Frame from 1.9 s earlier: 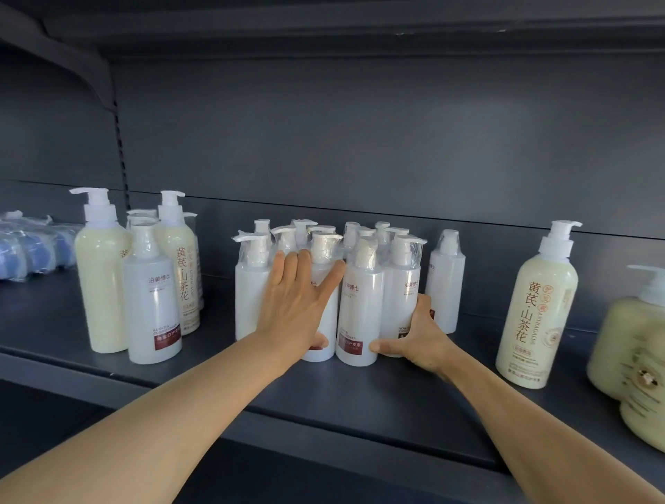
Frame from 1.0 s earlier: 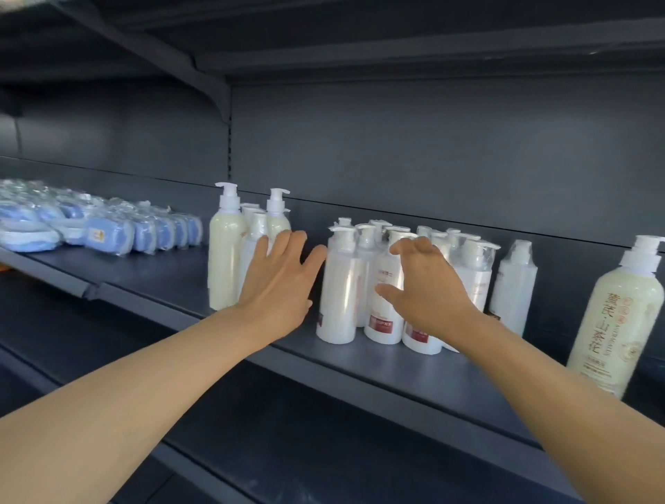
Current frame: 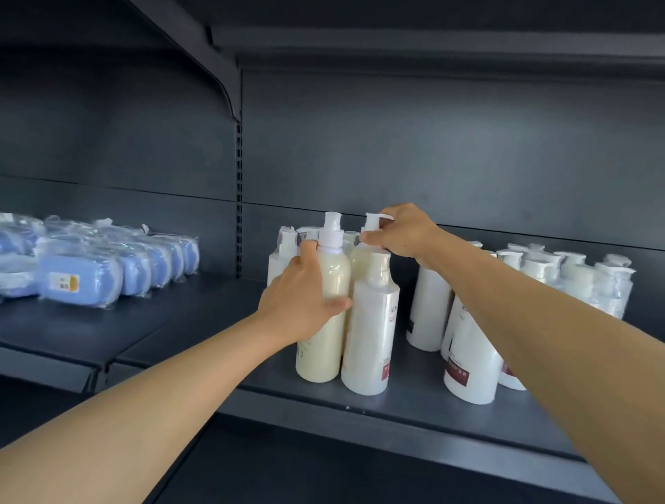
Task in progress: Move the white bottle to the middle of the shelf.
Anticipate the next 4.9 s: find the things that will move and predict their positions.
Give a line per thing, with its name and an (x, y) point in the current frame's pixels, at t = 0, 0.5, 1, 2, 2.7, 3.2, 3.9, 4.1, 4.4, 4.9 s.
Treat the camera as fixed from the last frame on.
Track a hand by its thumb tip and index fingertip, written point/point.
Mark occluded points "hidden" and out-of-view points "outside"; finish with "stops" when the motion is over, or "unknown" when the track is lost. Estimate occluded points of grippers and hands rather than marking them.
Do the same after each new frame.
tall pale yellow pump bottle: (325, 310) (320, 315) (314, 316) (458, 356) outside outside outside outside stops
tall pale yellow pump bottle: (364, 265) (412, 308) (424, 324) (597, 381) outside outside outside stops
left hand: (349, 296)/(321, 256) (344, 298)/(318, 260) (340, 332)/(306, 285) (493, 386)/(442, 320) outside outside outside outside outside outside
right hand: (360, 239)/(372, 239) (404, 246)/(425, 242) (409, 278)/(446, 242) (551, 399)/(622, 386) outside outside outside outside outside outside

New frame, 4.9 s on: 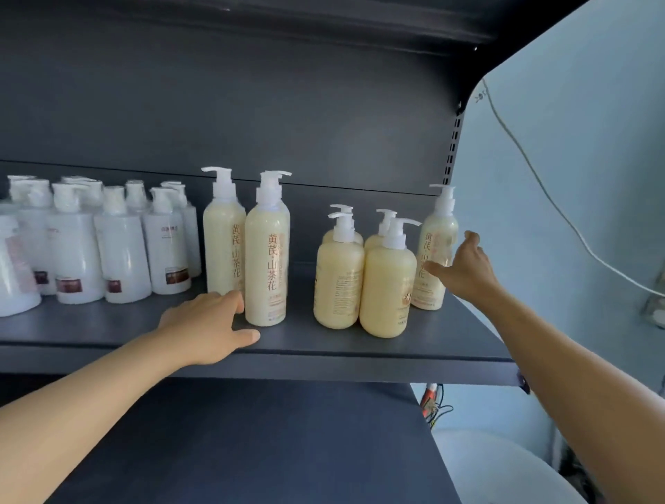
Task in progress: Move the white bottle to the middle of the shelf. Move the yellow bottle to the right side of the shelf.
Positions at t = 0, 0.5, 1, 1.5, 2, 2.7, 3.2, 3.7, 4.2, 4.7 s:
tall pale yellow pump bottle: (435, 258) (437, 256) (482, 265) (312, 260) (205, 269) (229, 263) stops
left hand: (262, 327)/(246, 302) (264, 344)/(251, 318) (261, 343)/(248, 316) (185, 349)/(183, 311) (103, 353)/(121, 320) (106, 319)/(121, 297) (27, 286)/(11, 252) (15, 282)/outside (22, 276)/outside (1, 287)/outside
right hand: (426, 263)/(464, 237) (419, 266)/(447, 255) (459, 275)/(495, 265) (285, 270)/(327, 251) (178, 274)/(216, 266) (206, 300)/(240, 285) (109, 281)/(140, 249) (98, 272)/(188, 214) (94, 274)/(173, 212) (96, 263)/(156, 230)

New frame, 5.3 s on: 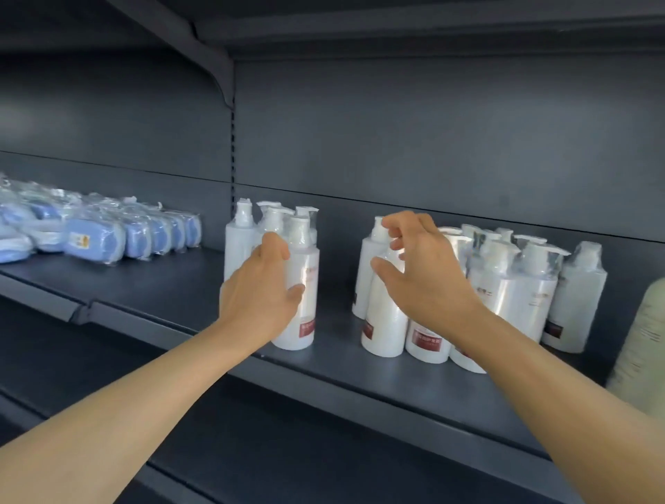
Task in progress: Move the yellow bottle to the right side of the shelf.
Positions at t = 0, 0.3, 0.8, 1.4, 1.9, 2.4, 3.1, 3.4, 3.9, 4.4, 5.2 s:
white pump bottle with red label: (299, 291) (299, 291) (327, 292) (346, 304) stops
white pump bottle with red label: (240, 249) (240, 249) (240, 260) (253, 263) (288, 273) (285, 271) (286, 256) stops
white pump bottle with red label: (270, 234) (270, 234) (270, 234) (267, 265) (308, 277) (314, 267) stops
white pump bottle with red label: (575, 304) (575, 304) (575, 304) (575, 304) (575, 304) (575, 304) (575, 304) (575, 304) (572, 300) (583, 321) (528, 336)
left hand: (299, 277)/(284, 251) (263, 266)/(239, 219) (260, 272)/(260, 232) (266, 280)/(273, 234) (300, 289)/(307, 242) (298, 267)/(289, 220) (427, 237)/(442, 194) (498, 244)/(515, 215) (515, 256)/(524, 250) (515, 260)/(521, 244) (437, 285)/(462, 228)
right hand: (374, 254)/(379, 217) (270, 269)/(297, 203) (313, 271)/(335, 217) (279, 250)/(284, 218) (319, 248)/(328, 235) (338, 209)/(341, 201) (516, 232)/(505, 220) (608, 222)/(583, 212) (587, 248)/(585, 251) (609, 246)/(605, 244) (554, 269)/(535, 257)

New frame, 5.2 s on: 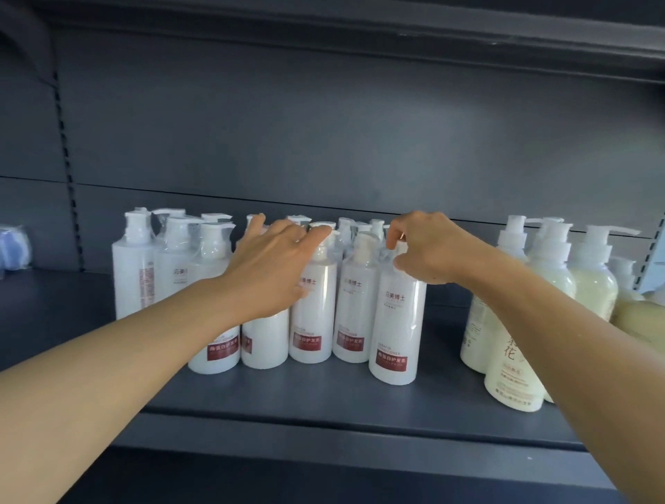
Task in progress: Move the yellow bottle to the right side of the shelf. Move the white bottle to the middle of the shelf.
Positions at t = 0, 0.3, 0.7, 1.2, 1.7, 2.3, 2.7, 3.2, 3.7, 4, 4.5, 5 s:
short yellow pump bottle: hidden (648, 352) (648, 352) (648, 352) (648, 352) (648, 352) (648, 352) (648, 352) (648, 352) (648, 352) (642, 352) outside
left hand: (311, 283)/(329, 223) (297, 296)/(320, 243) (209, 303)/(231, 231) (143, 345)/(129, 263) (171, 328)/(130, 259) (157, 340)/(132, 271) (168, 365)/(166, 314) (393, 464)/(386, 386) outside/(654, 403) outside (661, 395)/(608, 323) outside/(636, 361)
right hand: (409, 255)/(395, 245) (386, 264)/(389, 226) (279, 286)/(297, 242) (180, 363)/(230, 313) (202, 333)/(235, 318) (204, 343)/(233, 323) (241, 393)/(273, 348) (497, 479)/(509, 404) outside outside outside outside

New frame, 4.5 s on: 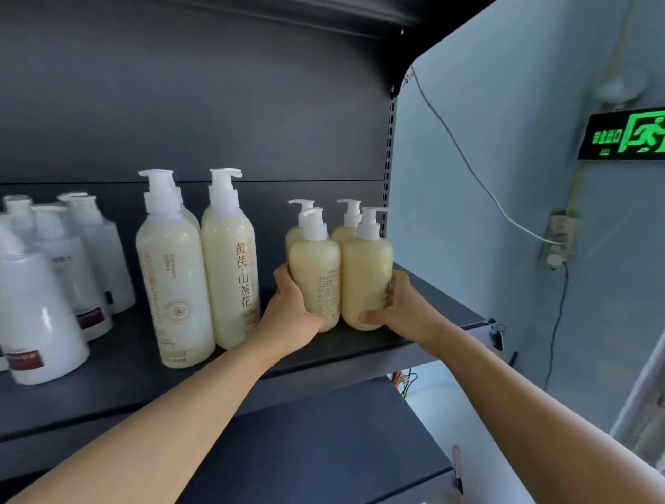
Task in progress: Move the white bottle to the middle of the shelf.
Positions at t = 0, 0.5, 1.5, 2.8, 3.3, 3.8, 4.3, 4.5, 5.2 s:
short yellow pump bottle: (315, 282) (334, 281) (346, 285) (358, 285) stops
short yellow pump bottle: (366, 282) (387, 277) (393, 280) (404, 278) stops
short yellow pump bottle: (296, 242) (296, 242) (296, 242) (314, 260) (337, 242) (341, 237) (353, 236) (352, 235) (343, 234)
short yellow pump bottle: (346, 237) (346, 237) (346, 237) (364, 244) (374, 242) (376, 238) (376, 239) (376, 238) (381, 235)
left hand: (323, 314)/(293, 262) (367, 318)/(316, 290) (371, 319)/(332, 279) (312, 218)/(318, 209) (343, 218)/(346, 209) (343, 206)/(349, 210) stops
right hand: (358, 315)/(380, 275) (367, 313)/(392, 275) (398, 324)/(387, 281) (351, 209)/(356, 214) (373, 210)/(380, 213) (387, 207)/(371, 212) (372, 205)/(382, 212) (381, 207)/(374, 212) (374, 200)/(399, 208)

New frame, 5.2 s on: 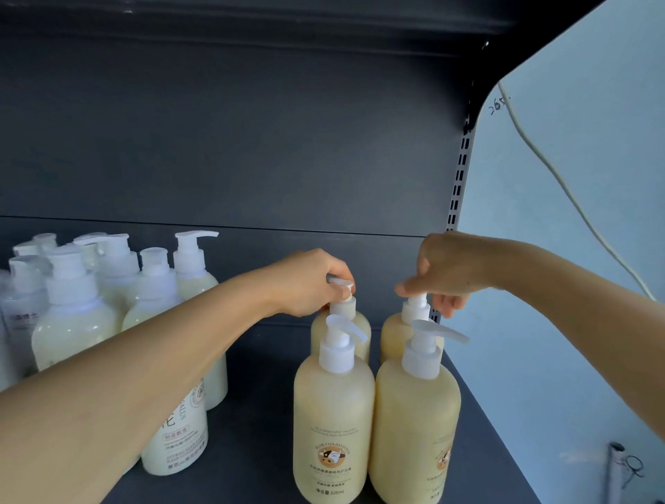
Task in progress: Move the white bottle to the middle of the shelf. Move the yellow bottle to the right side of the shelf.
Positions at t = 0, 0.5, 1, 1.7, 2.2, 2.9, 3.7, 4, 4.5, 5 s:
tall pale yellow pump bottle: (173, 405) (173, 405) (173, 405) (173, 405) (173, 405) (173, 405) (173, 405) (173, 405) (173, 405) (167, 381)
tall pale yellow pump bottle: (76, 338) (76, 338) (76, 338) (76, 338) (76, 338) (76, 338) (76, 338) (76, 338) (76, 338) (119, 376)
short yellow pump bottle: (415, 433) (415, 433) (415, 433) (415, 433) (415, 433) (414, 429) (414, 427) (414, 426) (425, 425) (425, 425)
short yellow pump bottle: (402, 339) (399, 337) (392, 337) (395, 343) (393, 349) stops
left hand: (349, 287)/(355, 295) (349, 286)/(355, 294) (348, 289)/(352, 296) (354, 295)/(357, 300) (320, 324)/(297, 280) (356, 494)/(323, 418) (359, 503)/(326, 415) (362, 498)/(322, 409) (149, 485)/(121, 450) (114, 441)/(95, 371)
right hand: (396, 287)/(435, 303) (420, 298)/(400, 303) (396, 297)/(395, 301) (401, 301)/(402, 308) (443, 281)/(431, 263) (379, 483)/(429, 429) (378, 484)/(430, 423) (378, 495)/(430, 411) outside/(282, 464) (137, 452)/(195, 376)

